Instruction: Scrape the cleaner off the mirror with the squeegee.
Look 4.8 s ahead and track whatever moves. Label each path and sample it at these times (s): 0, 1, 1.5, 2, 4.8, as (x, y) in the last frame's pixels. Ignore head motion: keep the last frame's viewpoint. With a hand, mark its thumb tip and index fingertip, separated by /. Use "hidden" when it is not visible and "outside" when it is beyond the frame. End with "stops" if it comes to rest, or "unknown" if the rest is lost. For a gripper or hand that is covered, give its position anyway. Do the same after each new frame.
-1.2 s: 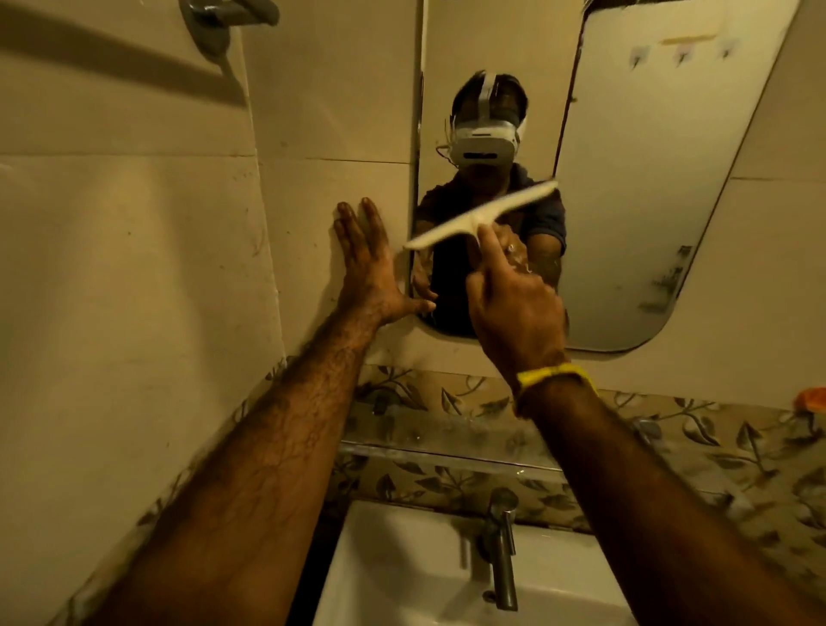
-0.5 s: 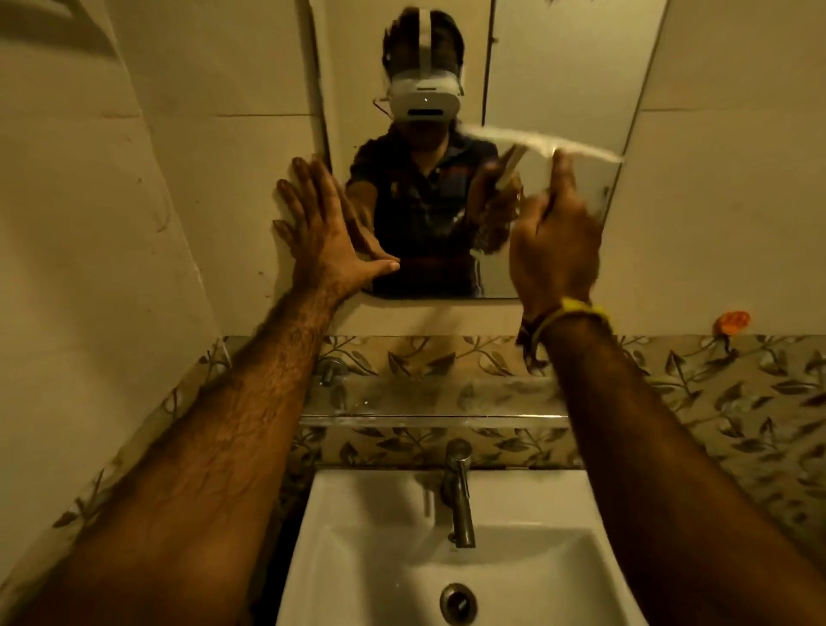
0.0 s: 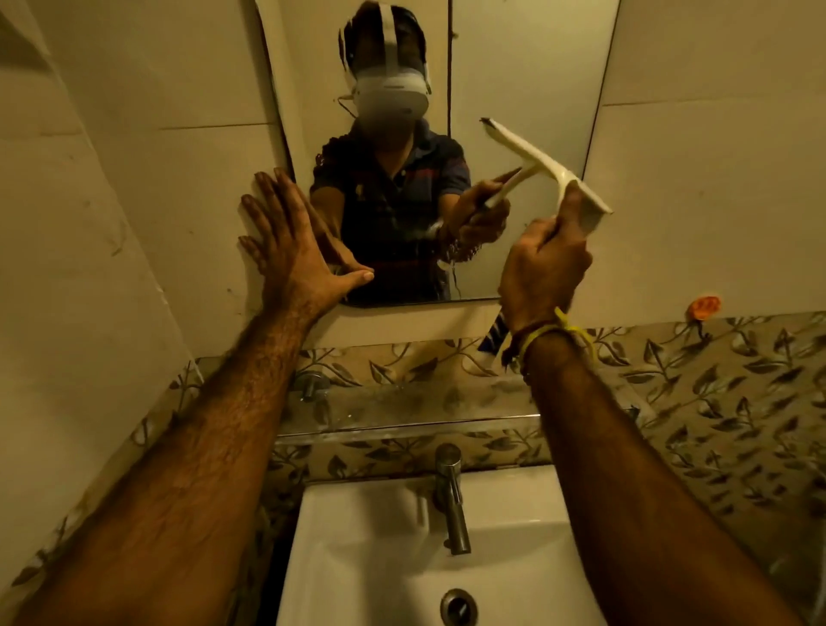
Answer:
white squeegee with blue-striped handle: (561, 179) (384, 267) (373, 284) (407, 292) (282, 263)
left hand: (377, 276)/(279, 184) (328, 288)/(249, 198) (313, 302)/(242, 200) (320, 298)/(259, 211) (211, 253)/(203, 184)
right hand: (555, 218)/(585, 184) (381, 321)/(391, 263) (376, 340)/(376, 283) (407, 344)/(412, 290) (284, 281)/(287, 255)

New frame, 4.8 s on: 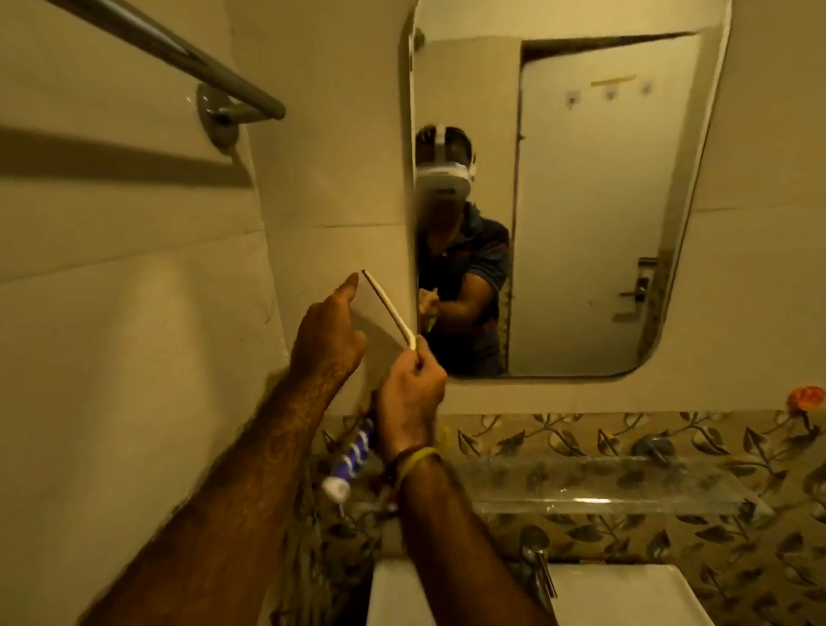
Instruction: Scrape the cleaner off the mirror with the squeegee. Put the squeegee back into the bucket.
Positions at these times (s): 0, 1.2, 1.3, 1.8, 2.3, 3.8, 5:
white squeegee with blue-striped handle: (408, 338) (536, 335) (556, 274) (609, 98) (513, 397) outside outside
left hand: (349, 327)/(348, 271) (444, 266)/(407, 225) (451, 253)/(408, 213) (468, 224)/(416, 196) (438, 371)/(403, 323) outside outside
right hand: (411, 354)/(411, 331) (529, 391)/(541, 339) (546, 315)/(560, 267) (611, 117)/(630, 73) (497, 434)/(515, 387) outside outside

